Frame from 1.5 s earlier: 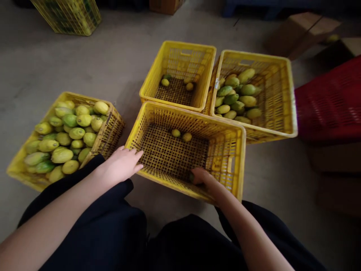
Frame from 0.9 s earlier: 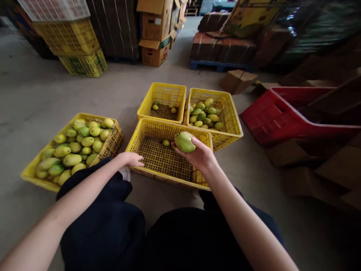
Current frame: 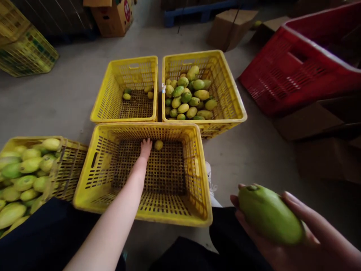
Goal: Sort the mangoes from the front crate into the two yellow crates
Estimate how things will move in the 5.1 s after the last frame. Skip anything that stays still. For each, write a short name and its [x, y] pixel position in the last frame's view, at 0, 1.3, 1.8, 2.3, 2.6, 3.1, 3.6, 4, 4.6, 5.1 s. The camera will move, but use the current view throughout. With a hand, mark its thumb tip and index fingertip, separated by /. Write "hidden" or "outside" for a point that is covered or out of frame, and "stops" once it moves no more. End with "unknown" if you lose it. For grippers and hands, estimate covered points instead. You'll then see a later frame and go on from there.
green mango: [270, 215] [114, 184] [145, 183] [128, 175] [118, 187] [103, 198] [138, 178] [131, 172] [111, 206] [107, 210]
small yellow-green mango: hidden [85, 187] [112, 180] [107, 170] [101, 171] [101, 169] [112, 170] [108, 160] [94, 175] [84, 182]
left hand: [150, 148]/[153, 143] [38, 181]/[55, 175] [54, 179]/[101, 161] [81, 158]/[89, 164] [65, 165]/[81, 164] [75, 166]/[88, 163] [96, 168]/[105, 163] [80, 153]/[95, 154] [61, 166]/[72, 167] [56, 171]/[54, 184]
right hand: [272, 195]/[249, 189] [118, 166]/[113, 161] [156, 166]/[153, 161] [134, 161]/[132, 154] [116, 171]/[121, 167] [89, 182]/[109, 177] [140, 159]/[140, 152] [136, 154]/[136, 151] [100, 176]/[102, 174] [103, 182]/[97, 184]

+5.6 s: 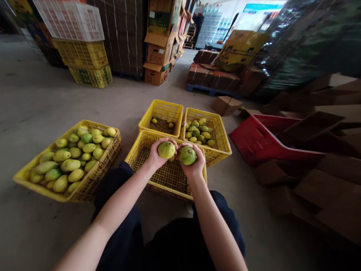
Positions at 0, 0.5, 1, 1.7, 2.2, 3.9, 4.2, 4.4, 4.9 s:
green mango: [187, 156] [185, 152] [182, 147] [180, 146] [173, 148] [207, 152] [213, 152] [207, 152] [155, 181]
small yellow-green mango: [166, 150] [168, 145] [161, 142] [162, 143] [154, 143] [173, 169] [172, 141] [172, 124] hidden
left hand: [168, 137]/[173, 144] [166, 135]/[173, 135] [157, 135]/[164, 134] [169, 149]/[161, 136] [161, 149]/[153, 137] [175, 165]/[177, 168] unknown
right hand: [193, 144]/[184, 146] [192, 142]/[184, 142] [189, 141]/[183, 142] [180, 143]/[186, 141] [165, 155]/[178, 142] [215, 144]/[214, 139] [221, 146]/[220, 140] [214, 145]/[213, 140] [152, 172]/[150, 173]

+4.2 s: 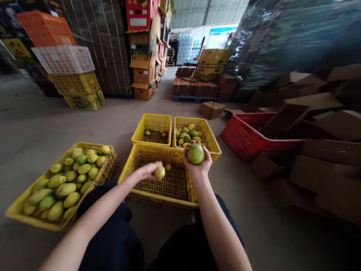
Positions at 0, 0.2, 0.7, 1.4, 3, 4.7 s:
green mango: [195, 154] [190, 155] [149, 191] [166, 204] hidden hidden
small yellow-green mango: [161, 150] [158, 134] hidden hidden hidden hidden
small yellow mango: [168, 167] [168, 167] [168, 167] [168, 167] [159, 169] hidden
right hand: [200, 147]/[199, 143] [195, 147]/[194, 143] [145, 183]/[144, 184] [160, 193]/[160, 195] [160, 166]/[158, 170] [169, 199]/[173, 202]

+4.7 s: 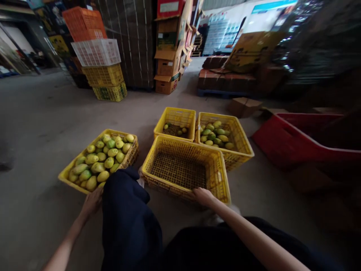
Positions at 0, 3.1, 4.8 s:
yellow crate full of mangoes: [100, 161] [102, 157] [111, 161]
left hand: [98, 198]/[103, 190] [91, 176]/[89, 180] [83, 176]/[85, 177]
right hand: [190, 193]/[194, 196] [239, 234]/[243, 222] [111, 192]/[112, 192]

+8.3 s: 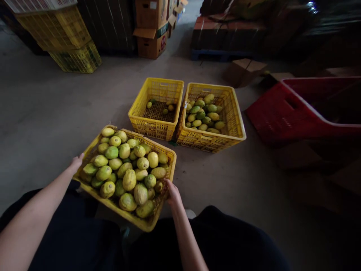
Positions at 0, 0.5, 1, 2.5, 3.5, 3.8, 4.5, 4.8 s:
yellow crate full of mangoes: [125, 175] [157, 176] [160, 171] [160, 175] stops
large yellow mango: [159, 172] [159, 172] [159, 172] [159, 172] [183, 161] [192, 157] [259, 177] [279, 181]
right hand: [162, 179]/[167, 187] [197, 176]/[199, 184] [204, 169]/[205, 173] [188, 191]/[190, 188] [183, 154]/[189, 150] [190, 151]/[195, 151] [303, 174]/[251, 152] [348, 185]/[277, 156]

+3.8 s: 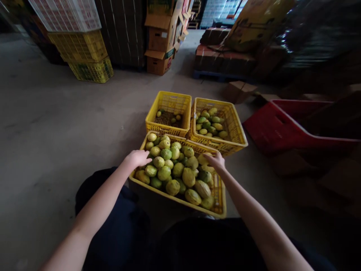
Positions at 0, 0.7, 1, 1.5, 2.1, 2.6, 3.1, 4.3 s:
large yellow mango: [205, 159] [277, 167] [297, 171] [263, 164] [207, 174] [213, 167] [204, 169] [201, 166]
yellow-green mango: [175, 153] [175, 153] [175, 153] [186, 148] [174, 145] [190, 159] hidden [183, 159]
left hand: [151, 159]/[148, 156] [178, 163]/[178, 162] [184, 163]/[186, 158] [191, 150]/[187, 145] [182, 145]/[178, 144] [195, 168]/[188, 152] unknown
right hand: [205, 153]/[208, 153] [302, 159]/[266, 148] [328, 163]/[285, 150] [278, 150]/[257, 148] [210, 155]/[203, 161] [219, 154]/[207, 157] [212, 156]/[199, 159] [208, 153]/[199, 157]

